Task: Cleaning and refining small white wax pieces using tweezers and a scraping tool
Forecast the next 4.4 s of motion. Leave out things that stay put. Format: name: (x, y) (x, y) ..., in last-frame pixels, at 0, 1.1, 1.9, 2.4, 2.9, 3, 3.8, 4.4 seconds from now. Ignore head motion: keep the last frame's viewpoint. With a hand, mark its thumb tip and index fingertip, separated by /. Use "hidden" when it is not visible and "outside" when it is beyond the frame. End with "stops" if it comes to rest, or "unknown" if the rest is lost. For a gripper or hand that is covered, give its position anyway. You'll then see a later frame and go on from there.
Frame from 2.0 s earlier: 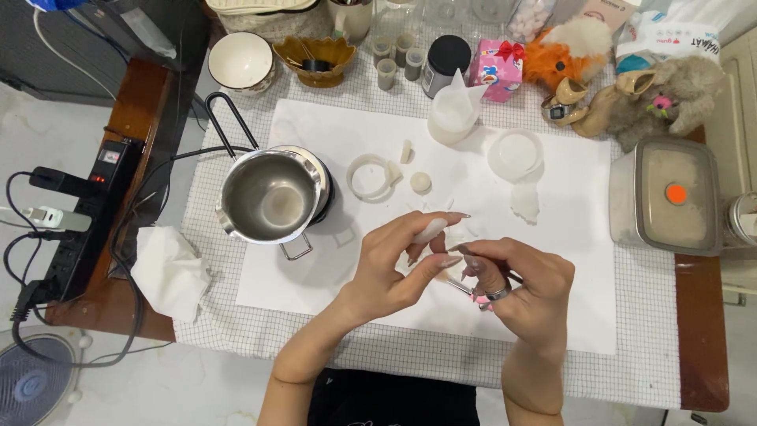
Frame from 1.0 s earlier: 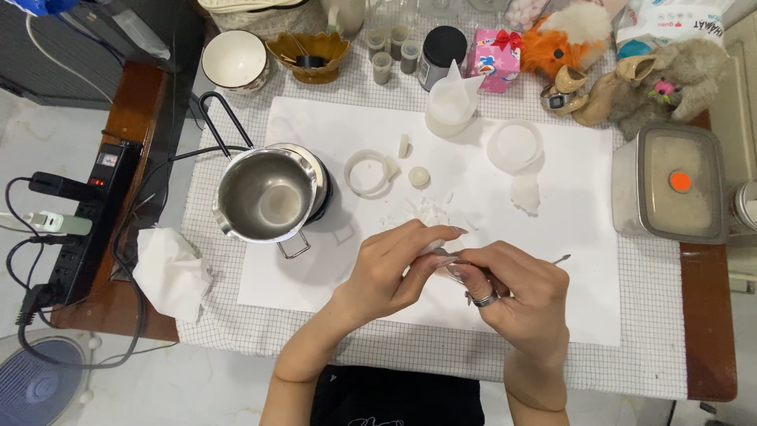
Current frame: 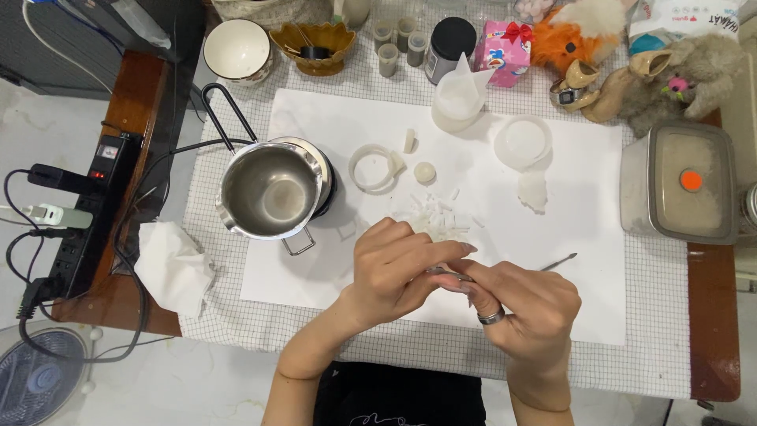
metal scraping tool: (459, 276) (454, 253) (462, 247) (478, 241) (515, 240) (591, 217) (537, 188) (493, 220)
small flat white wax piece: hidden (418, 245) (435, 241) hidden hidden hidden hidden hidden
left hand: (454, 280)/(463, 247) (450, 244)/(454, 243) (461, 247)/(471, 221) (457, 237)/(463, 220) (455, 228)/(434, 242) (457, 234)/(419, 242) (423, 223)/(421, 222) (424, 200)/(414, 209)
right hand: (466, 275)/(460, 265) (455, 252)/(451, 253) (469, 251)/(462, 247) (480, 240)/(477, 231) (529, 246)/(519, 231) (601, 224)/(588, 211) (534, 200)/(535, 198) (497, 212)/(490, 203)

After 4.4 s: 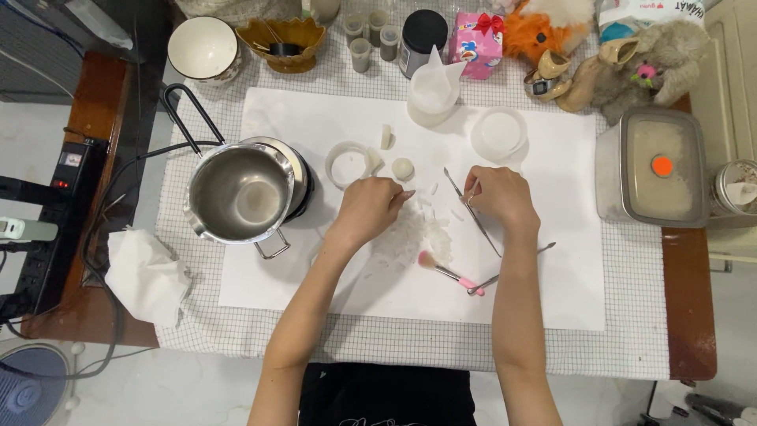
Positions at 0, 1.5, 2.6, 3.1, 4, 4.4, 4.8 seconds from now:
round white wax piece: (402, 168) (406, 169) (417, 186) (421, 210) (413, 211) (416, 215) (409, 220)
thin white wax sliver: hidden hidden hidden (434, 207) (422, 206) (421, 211) (416, 217)
left hand: (403, 196)/(393, 206) (433, 178)/(417, 152) (431, 209)/(437, 159) (450, 239)/(452, 195) (425, 225)/(446, 202) (415, 234)/(445, 211) (396, 243)/(438, 218)
right hand: (477, 205)/(470, 196) (464, 210)/(463, 207) (448, 202)/(451, 186) (444, 205)/(450, 200) (469, 186)/(468, 180) (446, 207)/(433, 202) (450, 206)/(435, 203)

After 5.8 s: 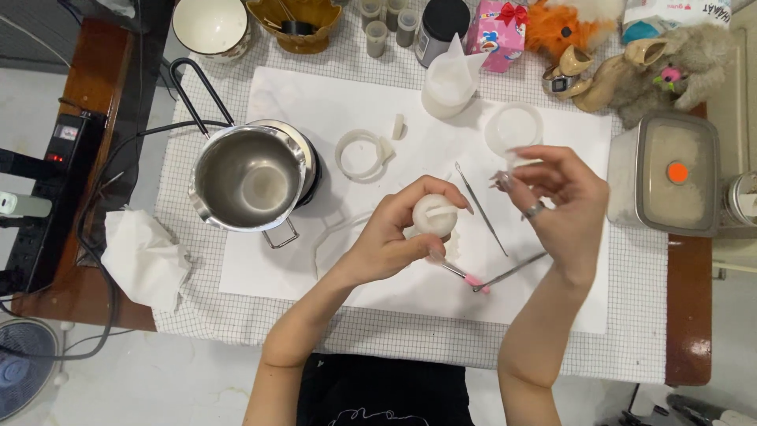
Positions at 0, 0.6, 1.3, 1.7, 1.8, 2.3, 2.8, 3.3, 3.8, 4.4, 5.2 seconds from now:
round white wax piece: (434, 215) (449, 221) (447, 224) (444, 221) (443, 216) (437, 214) (437, 216) (422, 207) (413, 187) (404, 169) (461, 211)
thin white wax sliver: (439, 211) (453, 218) (452, 222) hidden hidden hidden hidden hidden hidden hidden hidden
left hand: (452, 248)/(464, 202) (443, 241)/(474, 222) (446, 228)/(476, 222) (436, 209)/(465, 213) (434, 205)/(463, 211) (435, 198)/(458, 207) (431, 197)/(456, 210) (414, 185)/(444, 202) (395, 172)/(435, 168) (385, 170)/(422, 137) (486, 241)/(489, 179)
right hand: (501, 179)/(518, 151) (486, 235)/(483, 223) (467, 236)/(472, 212) (494, 182)/(489, 173) (468, 169)/(468, 165) (468, 176)/(477, 177) (469, 165)/(474, 156) (450, 181)/(452, 167) (446, 185)/(450, 173) (451, 182)/(454, 173) (484, 218)/(492, 216)

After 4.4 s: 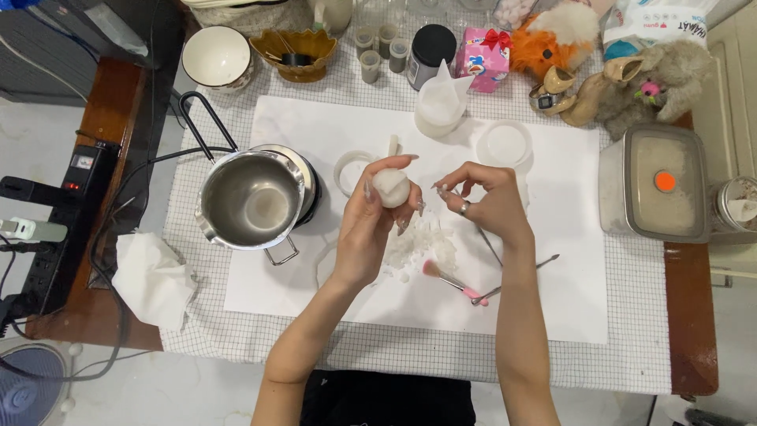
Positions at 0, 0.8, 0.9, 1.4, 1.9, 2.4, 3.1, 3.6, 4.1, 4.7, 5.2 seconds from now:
round white wax piece: (390, 187) (444, 224) (449, 229) (451, 233) (451, 242) (453, 243) (451, 252) (406, 227) (420, 221) (442, 229) (430, 194)
left hand: (372, 189)/(406, 158) (469, 251)/(469, 193) (469, 257)/(469, 195) (468, 262)/(471, 198) (469, 273)/(475, 222) (468, 266)/(475, 228) (459, 265)/(472, 240) (415, 228)/(431, 217) (435, 238)/(441, 204) (456, 249)/(445, 168) (424, 218)/(421, 143)
right hand: (441, 198)/(443, 189) (468, 230)/(476, 228) (462, 232)/(472, 228) (464, 238)/(477, 206) (464, 241)/(474, 225) (463, 233)/(470, 219) (477, 248)/(457, 235) (478, 261)/(462, 191) (478, 239)/(459, 193) (432, 245)/(440, 202) (423, 205)/(429, 168)

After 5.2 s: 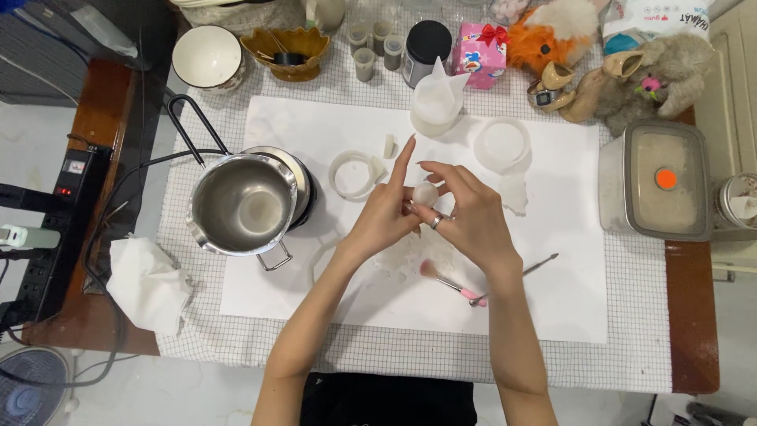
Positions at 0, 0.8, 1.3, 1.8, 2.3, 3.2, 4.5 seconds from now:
metal scraping tool: (456, 217) (456, 217) (458, 224) (460, 194) (431, 188) (371, 209) (383, 232)
small flat white wax piece: hidden hidden hidden (403, 189) (404, 207) (397, 239) hidden
round white wax piece: (425, 194) (426, 172) stops
left hand: (419, 219)/(415, 142) (380, 229)/(380, 219) (388, 228)/(384, 219) (407, 200)/(414, 197) (408, 216)/(423, 214) (422, 244)/(425, 234) (426, 261)/(425, 257)
right hand: (417, 206)/(423, 168) (449, 197)/(460, 182) (468, 218)/(466, 211) (476, 193)/(479, 175) (478, 235)/(517, 211) (439, 251)/(430, 252) (427, 256)/(426, 267)

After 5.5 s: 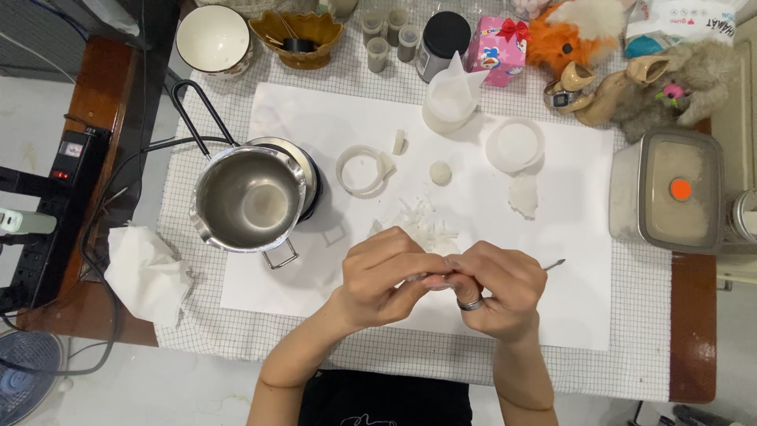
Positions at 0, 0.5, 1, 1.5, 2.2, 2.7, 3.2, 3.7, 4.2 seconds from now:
small flat white wax piece: hidden (413, 289) (407, 293) (408, 271) (414, 280) (418, 281) (415, 276) (413, 275) (419, 278)
left hand: (450, 276)/(452, 268) (448, 292)/(450, 277) (438, 285)/(438, 279) (440, 275)/(441, 245) (450, 291)/(449, 251) (446, 289)/(450, 251) (443, 271)/(454, 252) (452, 278)/(454, 241) (452, 286)/(456, 251)

